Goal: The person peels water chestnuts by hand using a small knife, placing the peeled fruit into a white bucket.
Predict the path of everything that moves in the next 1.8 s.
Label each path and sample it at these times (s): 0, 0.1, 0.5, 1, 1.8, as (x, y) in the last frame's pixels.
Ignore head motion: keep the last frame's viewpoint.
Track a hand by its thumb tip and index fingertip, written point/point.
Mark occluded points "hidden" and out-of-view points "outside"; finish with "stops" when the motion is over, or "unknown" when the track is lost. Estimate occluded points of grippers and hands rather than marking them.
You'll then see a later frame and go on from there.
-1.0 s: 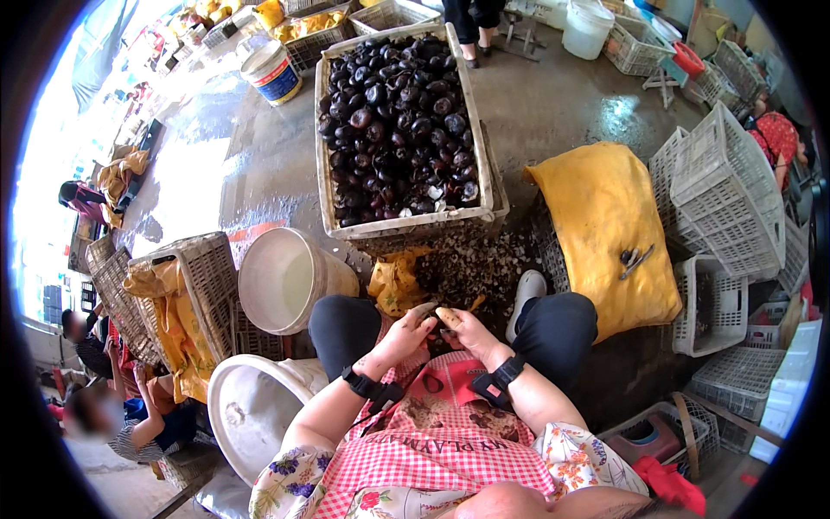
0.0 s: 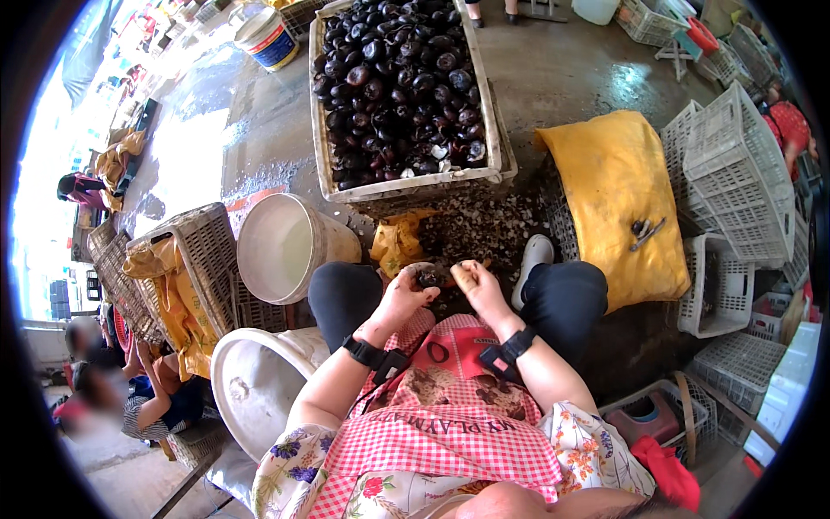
left hand: (437, 291)/(433, 268) (435, 291)/(431, 268) (432, 295)/(427, 272) (428, 294)/(421, 273) (411, 283)/(414, 266)
right hand: (455, 270)/(456, 269) (437, 286)/(448, 270) (432, 284)/(443, 264) (438, 280)/(447, 261) (455, 266)/(467, 258)

